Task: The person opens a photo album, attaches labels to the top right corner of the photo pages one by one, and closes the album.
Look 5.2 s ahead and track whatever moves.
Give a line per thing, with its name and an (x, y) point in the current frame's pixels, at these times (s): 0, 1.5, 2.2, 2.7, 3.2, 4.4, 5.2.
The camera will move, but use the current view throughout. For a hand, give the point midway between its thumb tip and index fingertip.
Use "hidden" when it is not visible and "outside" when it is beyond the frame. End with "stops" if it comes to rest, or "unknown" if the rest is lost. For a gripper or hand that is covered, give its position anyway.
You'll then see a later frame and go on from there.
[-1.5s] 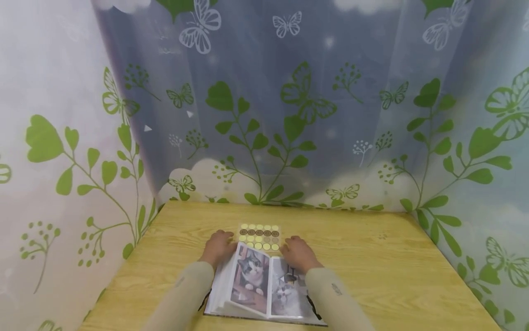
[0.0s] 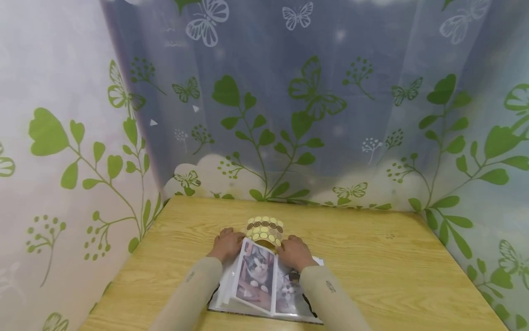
sheet of round gold stickers: (264, 231) (265, 234) (264, 233) (263, 229) (263, 226) (275, 216) (278, 221)
left hand: (247, 233) (245, 230) (250, 224) (251, 219) (251, 216) (264, 215) (266, 219)
right hand: (279, 243) (283, 243) (277, 241) (274, 238) (274, 233) (285, 221) (284, 229)

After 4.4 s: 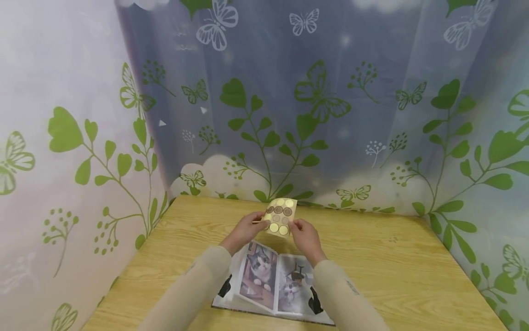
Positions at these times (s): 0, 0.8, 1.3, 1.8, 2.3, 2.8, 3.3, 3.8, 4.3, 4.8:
left hand: (268, 215) (270, 219) (270, 218) (272, 227) (270, 216) (270, 218) (275, 223) (277, 226) stops
right hand: (289, 221) (288, 229) (288, 227) (288, 223) (283, 232) (293, 225) (281, 225) stops

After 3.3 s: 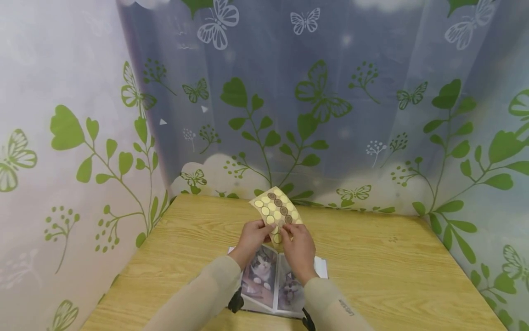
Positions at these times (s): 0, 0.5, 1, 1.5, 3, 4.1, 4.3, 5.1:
sheet of round gold stickers: (276, 211) (275, 210) (274, 215) (273, 217) (277, 217) (228, 216) (219, 220) (228, 229)
left hand: (275, 222) (277, 225) (277, 229) (278, 228) (272, 227) (233, 221) (226, 222) (238, 226)
right hand: (281, 224) (282, 223) (282, 224) (283, 226) (287, 228) (299, 236) stops

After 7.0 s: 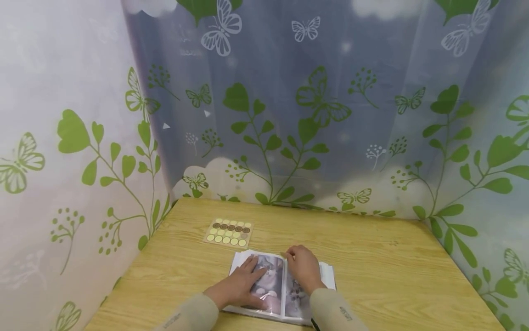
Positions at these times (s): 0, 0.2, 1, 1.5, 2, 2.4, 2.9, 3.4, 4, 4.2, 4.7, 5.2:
right hand: (284, 251) (283, 251) (278, 259) (276, 263) (271, 261) (269, 264) stops

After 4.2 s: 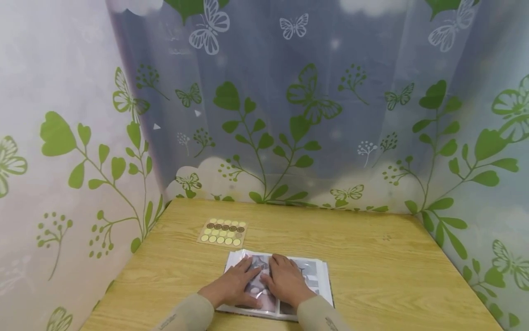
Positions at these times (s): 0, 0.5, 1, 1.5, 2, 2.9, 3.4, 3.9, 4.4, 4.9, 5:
right hand: (266, 261) (265, 262) (267, 265) (270, 266) (270, 264) (268, 264) (270, 265) (276, 267) (292, 266) (297, 268) (296, 270)

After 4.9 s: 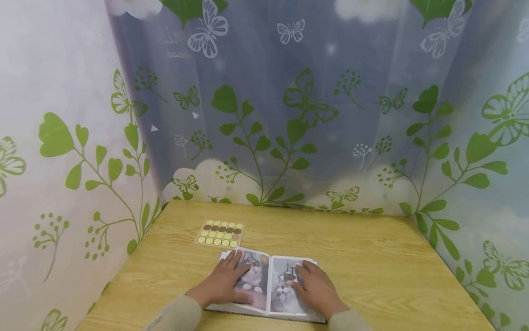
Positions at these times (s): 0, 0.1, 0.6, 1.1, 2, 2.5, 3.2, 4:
left hand: (252, 275) (252, 274) (250, 265) (242, 258) (216, 237) (210, 229) (209, 231) (210, 237)

